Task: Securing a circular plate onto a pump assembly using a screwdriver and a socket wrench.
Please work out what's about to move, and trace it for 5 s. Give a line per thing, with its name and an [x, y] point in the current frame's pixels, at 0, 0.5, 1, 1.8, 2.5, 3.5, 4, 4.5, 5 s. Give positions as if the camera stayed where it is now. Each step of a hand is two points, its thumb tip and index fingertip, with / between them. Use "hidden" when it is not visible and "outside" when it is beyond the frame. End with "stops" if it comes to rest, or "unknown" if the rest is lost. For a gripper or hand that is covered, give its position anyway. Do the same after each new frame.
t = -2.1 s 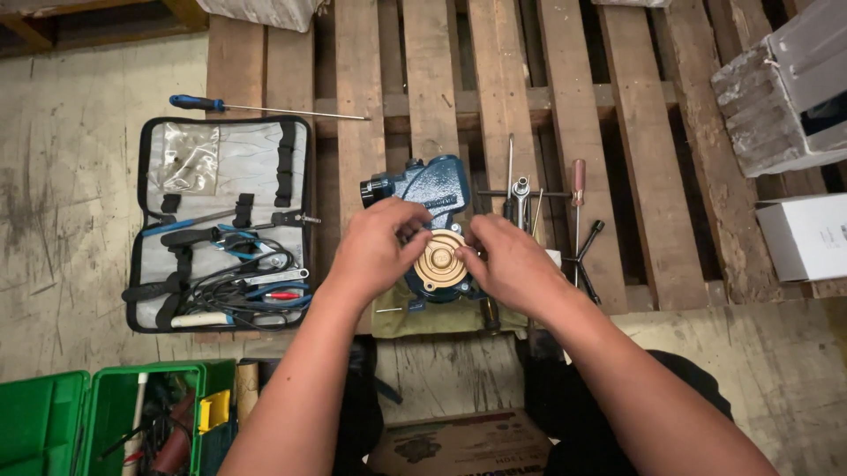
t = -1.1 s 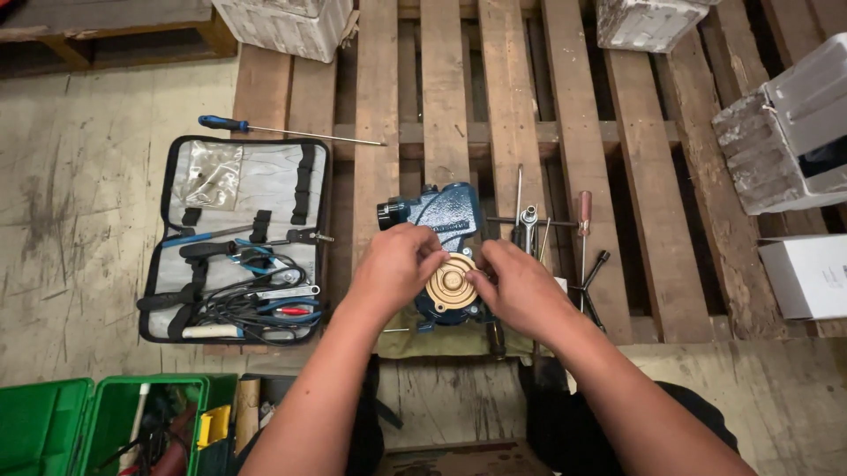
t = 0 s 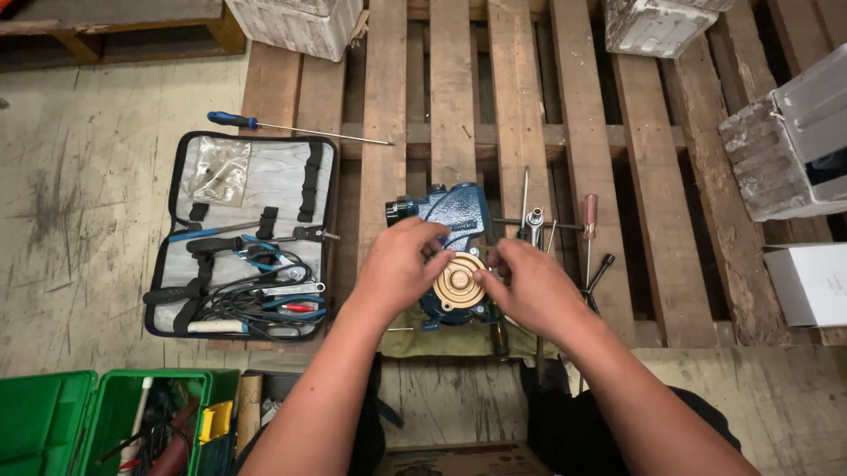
small silver bolt: hidden hidden hidden hidden hidden [379, 308] [392, 293] [415, 299] [449, 307]
left hand: [446, 256]/[451, 236] [450, 257]/[452, 234] [445, 258]/[452, 236] [446, 259]/[457, 238] [453, 263]/[455, 233] [375, 313]/[370, 306] [376, 309]/[376, 303] [403, 291]/[408, 285] [443, 310]/[456, 292]
right hand: [478, 281]/[491, 270] [488, 285]/[494, 278] [487, 284]/[493, 278] [487, 283]/[491, 277] [487, 283]/[491, 276] [491, 281]/[495, 274] [490, 285]/[496, 280] [500, 277]/[502, 271] [501, 283]/[502, 274]

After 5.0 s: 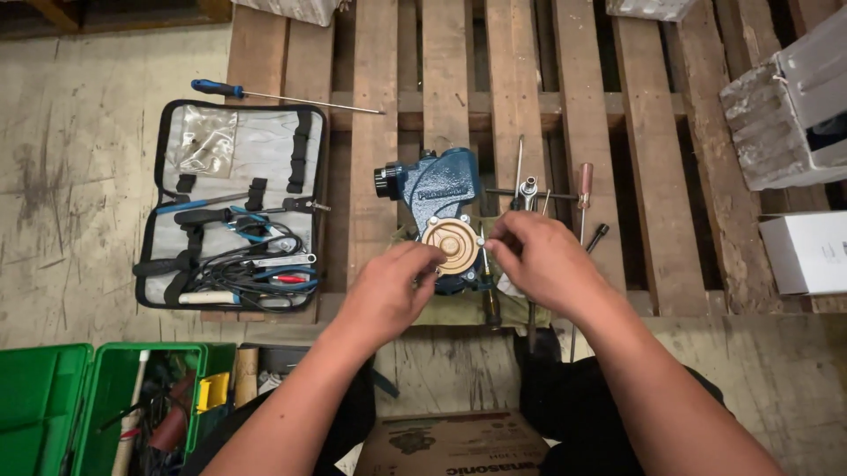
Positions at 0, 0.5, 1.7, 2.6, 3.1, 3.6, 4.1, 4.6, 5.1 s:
left hand: [433, 276]/[446, 259] [438, 277]/[449, 268] [445, 277]/[451, 269] [441, 271]/[447, 276] [439, 275]/[450, 269] [437, 279]/[447, 267] [428, 279]/[441, 242] [412, 271]/[425, 229] [421, 275]/[425, 230]
right hand: [491, 248]/[492, 241] [491, 249]/[492, 243] [490, 250]/[491, 244] [488, 251]/[490, 245] [488, 251]/[490, 245] [490, 249]/[491, 243] [454, 280]/[451, 274] [438, 276]/[438, 274] [440, 275]/[445, 271]

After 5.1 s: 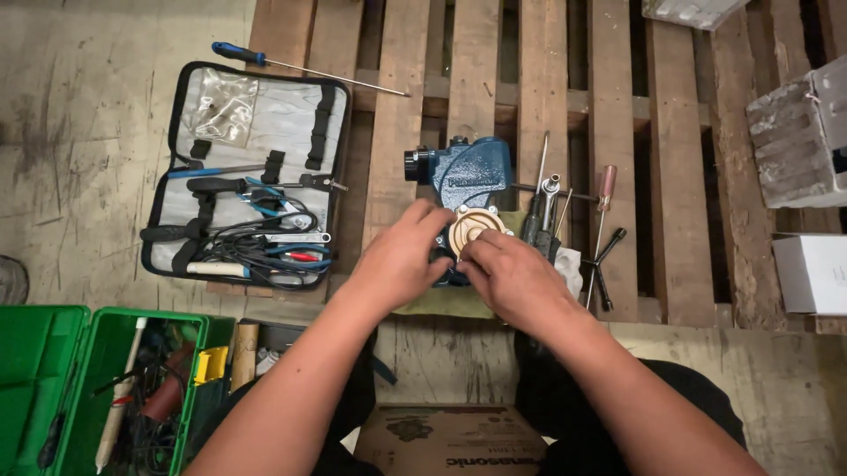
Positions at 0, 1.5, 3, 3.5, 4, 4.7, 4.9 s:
black Y-shaped socket wrench: [596, 263] [596, 263] [596, 263] [596, 263] [618, 264] [705, 227] [725, 215]
left hand: [444, 263]/[452, 217] [440, 268]/[454, 217] [481, 260]/[483, 211] [476, 247]/[481, 214] [471, 247]/[476, 220] [472, 245]/[477, 215] [506, 243]/[510, 199]
right hand: [463, 264]/[468, 261] [461, 266]/[466, 263] [618, 252]/[618, 249] [622, 260]/[616, 253] [593, 282]/[608, 276] [668, 248]/[679, 248] [650, 241]/[654, 226]

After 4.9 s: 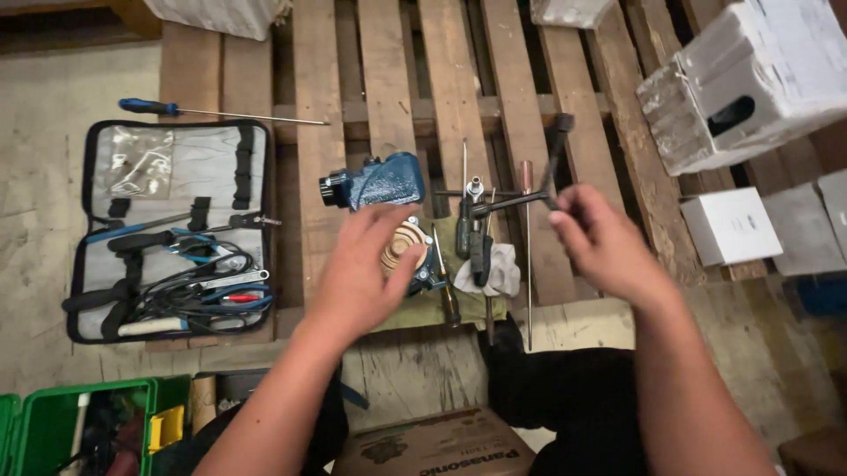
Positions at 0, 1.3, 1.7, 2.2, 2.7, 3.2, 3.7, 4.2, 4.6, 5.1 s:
black Y-shaped socket wrench: [543, 196] [442, 189] [435, 208] [443, 216] [445, 221] [427, 216] [443, 216] [449, 243] [447, 225] [440, 228]
left hand: [419, 249]/[416, 208] [424, 236]/[425, 203] [430, 236]/[434, 218] [425, 238]/[440, 223] [429, 245]/[442, 226] [430, 238]/[430, 234] [429, 241]/[440, 225] [431, 246]/[440, 232] [439, 252]/[444, 224] [425, 240]/[425, 243]
right hand: [553, 225]/[556, 211] [482, 149]/[480, 126] [474, 161]/[469, 143] [474, 175]/[469, 162] [469, 172]/[455, 149] [461, 210]/[468, 198] [440, 248]/[421, 199] [465, 213]/[472, 194] [453, 251]/[458, 233] [470, 259]/[409, 230]

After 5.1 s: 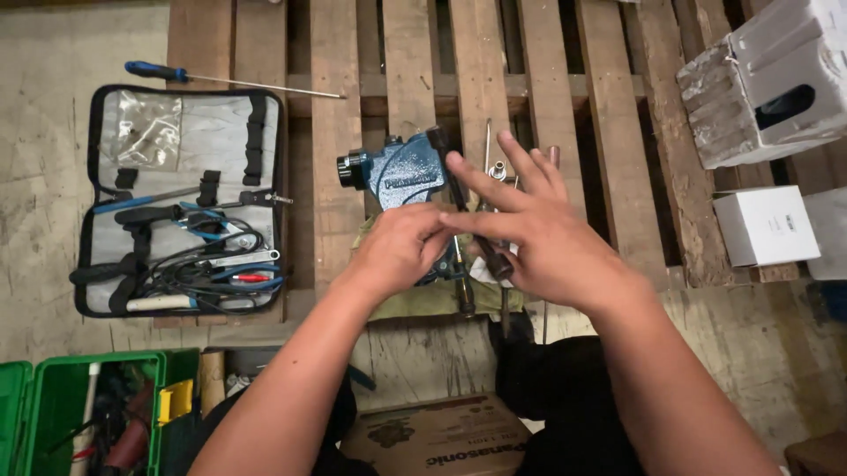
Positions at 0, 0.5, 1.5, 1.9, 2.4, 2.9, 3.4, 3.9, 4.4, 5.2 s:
black Y-shaped socket wrench: [468, 218] [460, 212] [472, 220] [470, 207] [464, 210] [480, 215] [475, 220] [471, 215] [472, 218] [473, 236]
left hand: [449, 230]/[448, 233] [467, 238]/[463, 227] [458, 238]/[456, 228] [463, 243]/[474, 215] [460, 254]/[466, 222] [462, 239]/[461, 227] [463, 241]/[467, 221] [463, 245]/[466, 229] [464, 249]/[466, 222] [461, 247]/[466, 231]
right hand: [499, 254]/[436, 220] [520, 242]/[443, 214] [524, 226]/[440, 216] [464, 210]/[499, 242] [486, 228]/[530, 251] [519, 231]/[442, 212] [547, 206]/[431, 179] [460, 217]/[497, 243] [485, 243]/[496, 211] [499, 252]/[460, 221]

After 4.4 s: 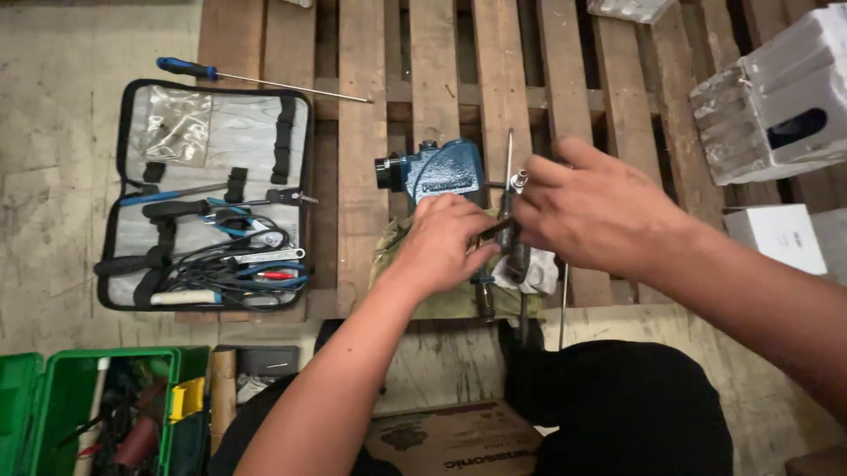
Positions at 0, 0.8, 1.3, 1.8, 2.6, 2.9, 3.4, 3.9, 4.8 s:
black Y-shaped socket wrench: [511, 221] [511, 238] [503, 216] [501, 185] [447, 176] [465, 176] [445, 187] [454, 185] [463, 175]
left hand: [499, 251]/[499, 225] [495, 249]/[499, 233] [482, 276]/[490, 218] [424, 250]/[424, 196] [423, 230]/[429, 193] [432, 255]/[439, 197] [456, 210]/[449, 200] [451, 204]/[459, 193] [450, 203]/[469, 190]
right hand: [527, 245]/[538, 213] [540, 253]/[502, 223] [519, 224]/[527, 218] [517, 199]/[526, 194] [484, 207]/[425, 194] [469, 190]/[472, 146] [466, 201]/[448, 202] [495, 182]/[476, 165] [469, 234]/[464, 215]

